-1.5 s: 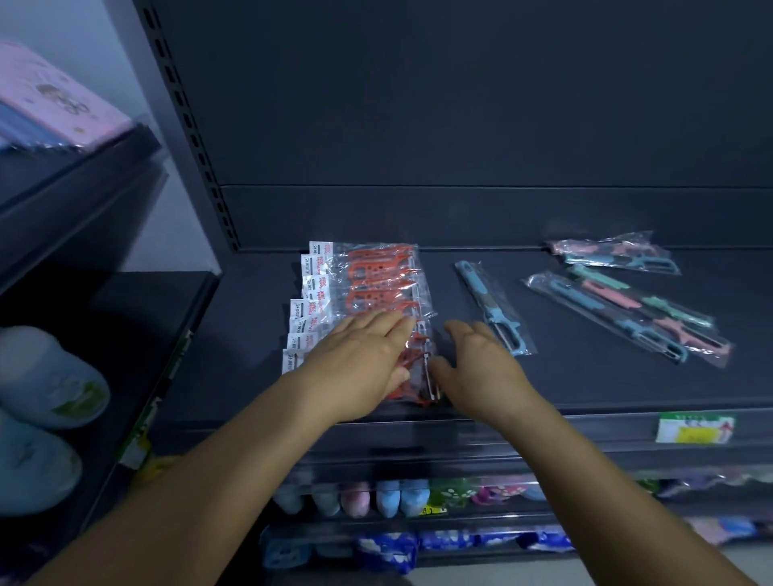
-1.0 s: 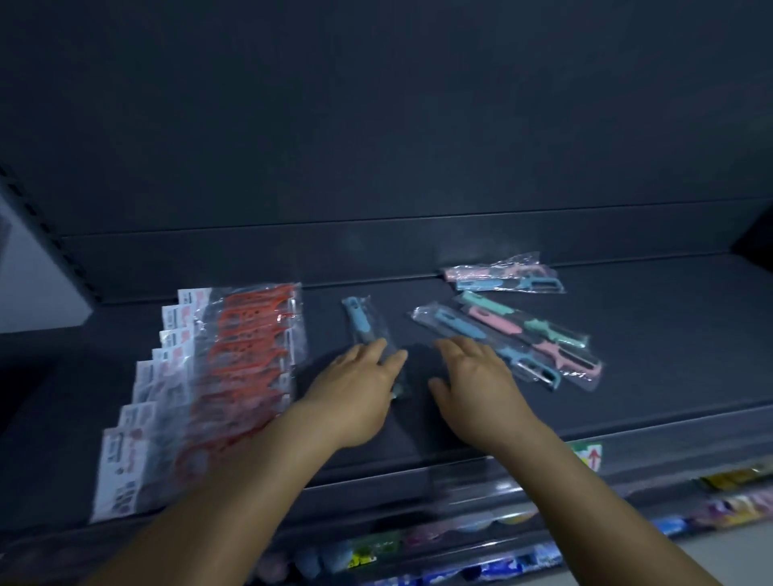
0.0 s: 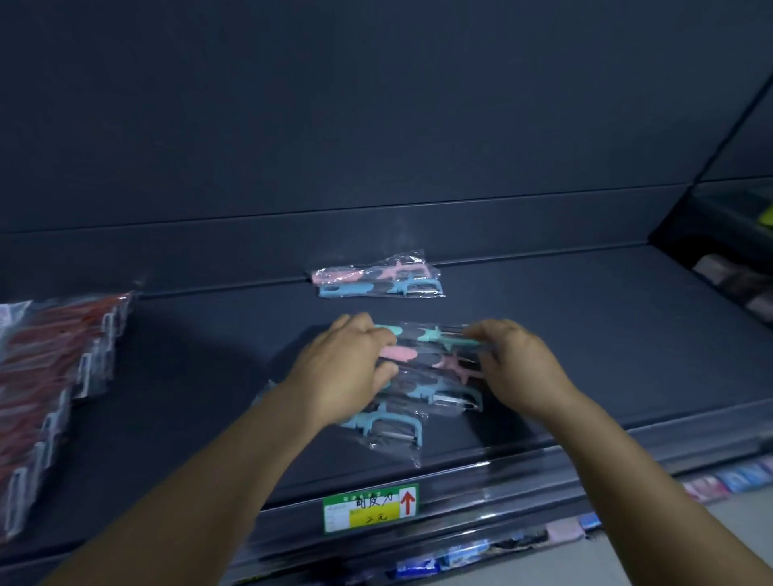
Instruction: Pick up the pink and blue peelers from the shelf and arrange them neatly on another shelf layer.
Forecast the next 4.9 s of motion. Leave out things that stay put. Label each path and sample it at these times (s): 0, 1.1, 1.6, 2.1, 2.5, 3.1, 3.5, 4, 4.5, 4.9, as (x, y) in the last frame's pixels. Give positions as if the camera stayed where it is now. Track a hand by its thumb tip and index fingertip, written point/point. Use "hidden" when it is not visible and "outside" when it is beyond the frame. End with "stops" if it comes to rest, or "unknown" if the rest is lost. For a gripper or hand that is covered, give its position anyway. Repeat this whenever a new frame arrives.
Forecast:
blue peeler in clear bag: (408, 387) (408, 387) (408, 387) (408, 387) (408, 387) (404, 376) (411, 367) stops
pink peeler in clear bag: (429, 360) (429, 360) (429, 360) (429, 360) (418, 357) (384, 323) (389, 333) (387, 321) (381, 308) (385, 315)
mint green peeler in clear bag: (419, 335) (400, 318) (387, 299) (383, 296) (374, 295) stops
left hand: (401, 356)/(400, 331) (383, 309)/(379, 308) (362, 297)/(373, 277) (352, 305)/(367, 273) (406, 351)/(410, 338) (369, 319)/(369, 313) (390, 333)/(382, 317) (368, 317)/(371, 317) (356, 327)/(368, 298) (390, 334)/(396, 312)
right hand: (487, 348)/(465, 331) (450, 296)/(444, 304) (438, 284)/(441, 287) (436, 286)/(435, 271) (450, 345)/(448, 344) (448, 379)/(435, 360) (451, 351)/(441, 355) (467, 328)/(456, 308) (432, 293)/(435, 300) (423, 305)/(436, 291)

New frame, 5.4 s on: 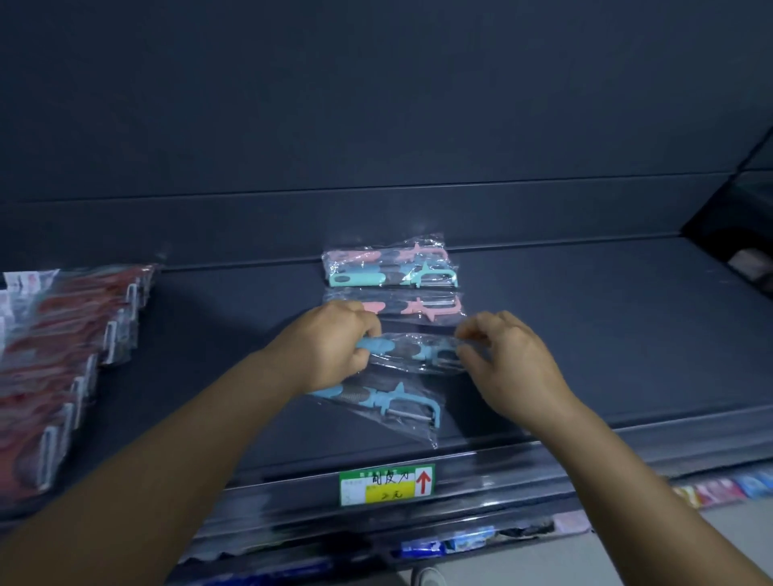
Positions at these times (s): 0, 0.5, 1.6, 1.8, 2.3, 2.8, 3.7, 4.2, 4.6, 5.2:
blue peeler in clear bag: (372, 400) (369, 400) (408, 354) (403, 352) (403, 352) (407, 353) (405, 310) (402, 314) stops
blue peeler in clear bag: (405, 350) (373, 384) (410, 339) (402, 337) (402, 337) (406, 336) (407, 299) (399, 300) stops
pink peeler in clear bag: (396, 308) (396, 308) (396, 308) (397, 309) (390, 297) (392, 295) stops
left hand: (365, 345)/(377, 336) (332, 395)/(352, 372) (397, 328)/(387, 317) (372, 311)/(377, 297) (374, 283)/(378, 263) (394, 349)/(400, 309) (377, 331)/(382, 300) (354, 317)/(336, 280) (364, 321)/(341, 276) (335, 325)/(343, 280)
right hand: (460, 339)/(455, 330) (407, 405)/(413, 379) (458, 329)/(459, 321) (460, 308)/(450, 293) (443, 278)/(451, 277) (438, 289)/(445, 287) (450, 300)/(465, 281) (460, 311)/(469, 297) (456, 312)/(467, 299) (461, 313)/(468, 307)

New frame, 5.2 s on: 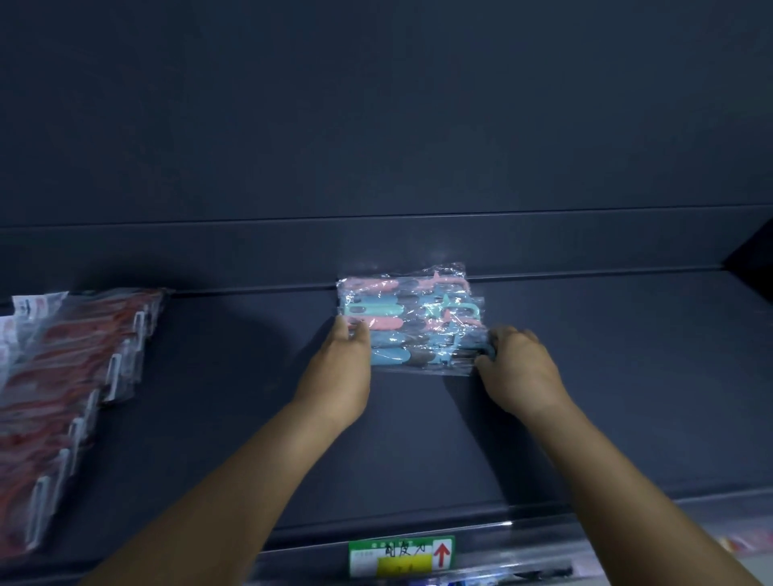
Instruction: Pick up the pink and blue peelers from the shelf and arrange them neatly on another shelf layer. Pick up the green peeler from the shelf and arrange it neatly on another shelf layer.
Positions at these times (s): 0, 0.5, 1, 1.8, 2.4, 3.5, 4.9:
left hand: (348, 363)/(358, 313) (344, 363)/(337, 310) (8, 515)/outside unknown
right hand: (485, 354)/(491, 347) (428, 342)/(437, 295) (87, 454)/(82, 369) unknown

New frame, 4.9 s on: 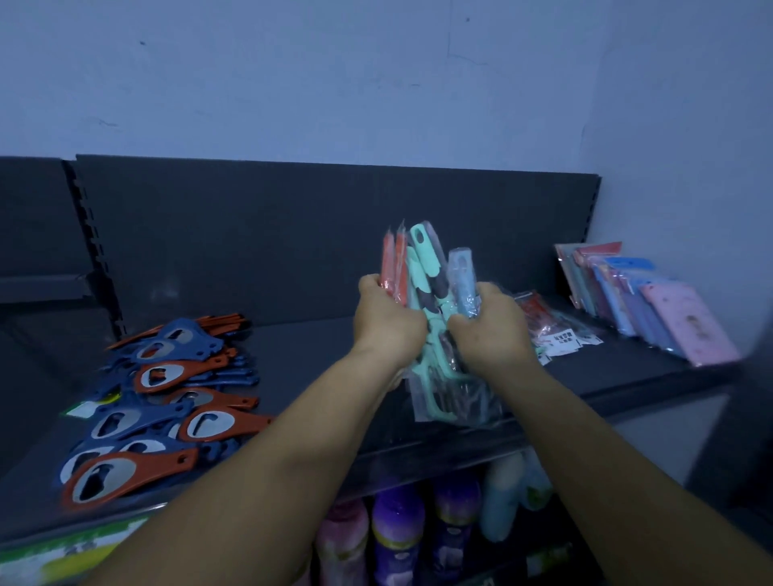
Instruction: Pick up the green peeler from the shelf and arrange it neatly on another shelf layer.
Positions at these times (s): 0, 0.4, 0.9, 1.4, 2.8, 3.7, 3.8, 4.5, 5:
mint green peeler in clear bag: (425, 344) (688, 475) hidden hidden hidden hidden hidden hidden hidden
mint green peeler in clear bag: (429, 308) (704, 402) hidden hidden hidden hidden hidden hidden hidden
mint green peeler in clear bag: (440, 288) (706, 358) hidden hidden hidden hidden hidden hidden hidden
blue peeler in clear bag: (467, 314) outside hidden hidden hidden hidden hidden hidden hidden
red Y-shaped peeler in labelled bag: (394, 272) (649, 340) hidden hidden hidden hidden hidden hidden hidden
left hand: (417, 315)/(401, 284) (664, 398)/(633, 334) unknown
right hand: (457, 312)/(456, 304) (748, 421)/(730, 395) unknown

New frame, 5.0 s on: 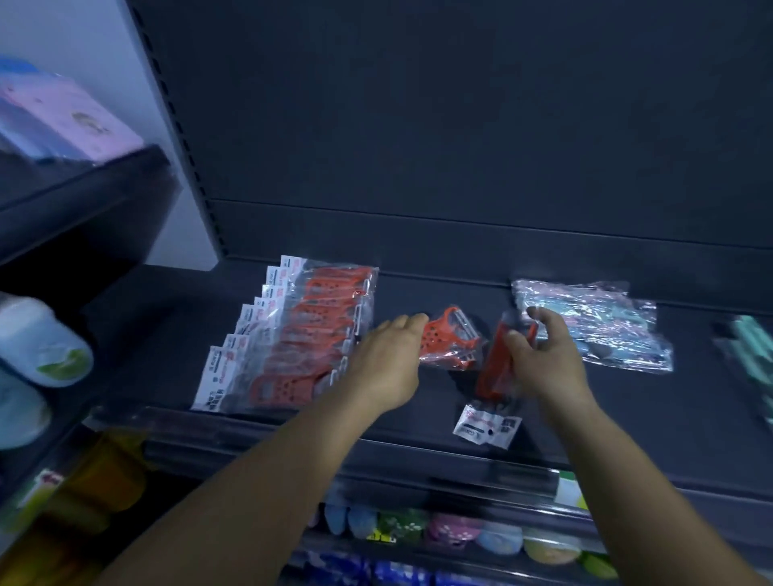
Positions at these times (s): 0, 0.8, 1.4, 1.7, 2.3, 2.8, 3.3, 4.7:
red Y-shaped peeler in labelled bag: (437, 340) (439, 279) (435, 282) (436, 292) (435, 279) stops
red Y-shaped peeler in labelled bag: (498, 366) (482, 314) (471, 311) (475, 314) (443, 297) (439, 300) (423, 299) (423, 299)
left hand: (406, 353)/(425, 305) (415, 279)/(442, 252) (430, 278)/(436, 255) (434, 298)/(439, 265) (436, 296)/(442, 271) (431, 301)/(437, 268) (472, 301)/(481, 259) outside
right hand: (506, 331)/(518, 307) (515, 282)/(511, 287) (506, 279)/(503, 294) (512, 297)/(509, 299) (465, 303)/(478, 304) (459, 310)/(470, 289) (480, 308)/(493, 285) outside

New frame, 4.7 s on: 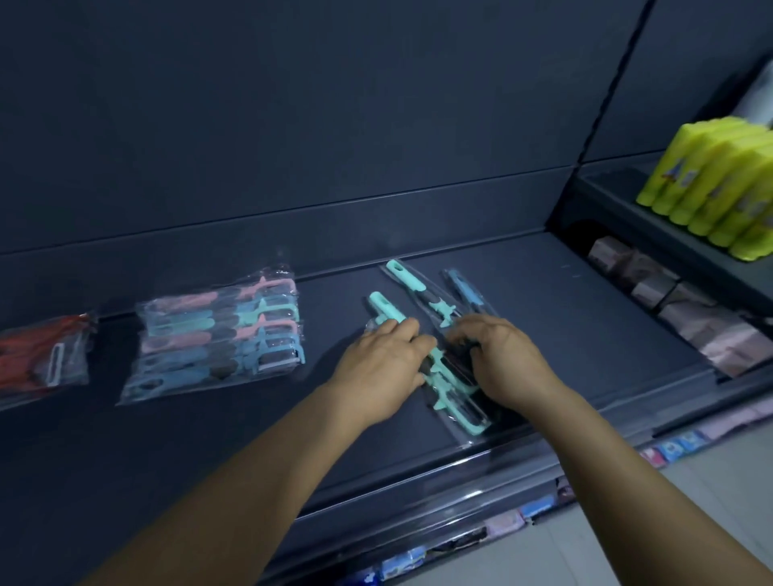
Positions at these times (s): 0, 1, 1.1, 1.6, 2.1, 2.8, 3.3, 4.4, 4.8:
mint green peeler in clear bag: (429, 381) (365, 378) (321, 378) (236, 392) (252, 418) (270, 400) (260, 389) (181, 414) (181, 414)
mint green peeler in clear bag: (423, 350) (356, 364) (313, 366) (228, 383) (242, 412) (259, 373) (256, 373) (188, 395) (188, 395)
mint green peeler in clear bag: (432, 302) (432, 302) (432, 302) (432, 302) (432, 302) (432, 302) (432, 302) (398, 319) (403, 311)
blue peeler in clear bag: (483, 312) (462, 310) (449, 309) (421, 316) (429, 336) (429, 336) (429, 336) (449, 324) (456, 323)
left hand: (425, 365)/(439, 331) (354, 364)/(362, 355) (309, 372)/(313, 361) (211, 390)/(213, 371) (221, 430)/(217, 409) (221, 376)/(213, 391) (218, 394)/(234, 370) (386, 312)/(411, 299) (377, 299)/(415, 287)
right hand: (484, 349)/(444, 331) (444, 340)/(449, 309) (443, 338)/(442, 312) (430, 339)/(434, 314) (289, 417)/(284, 391) (300, 386)/(304, 363) (280, 372)/(286, 370) (482, 349)/(486, 334) (484, 339)/(485, 329)

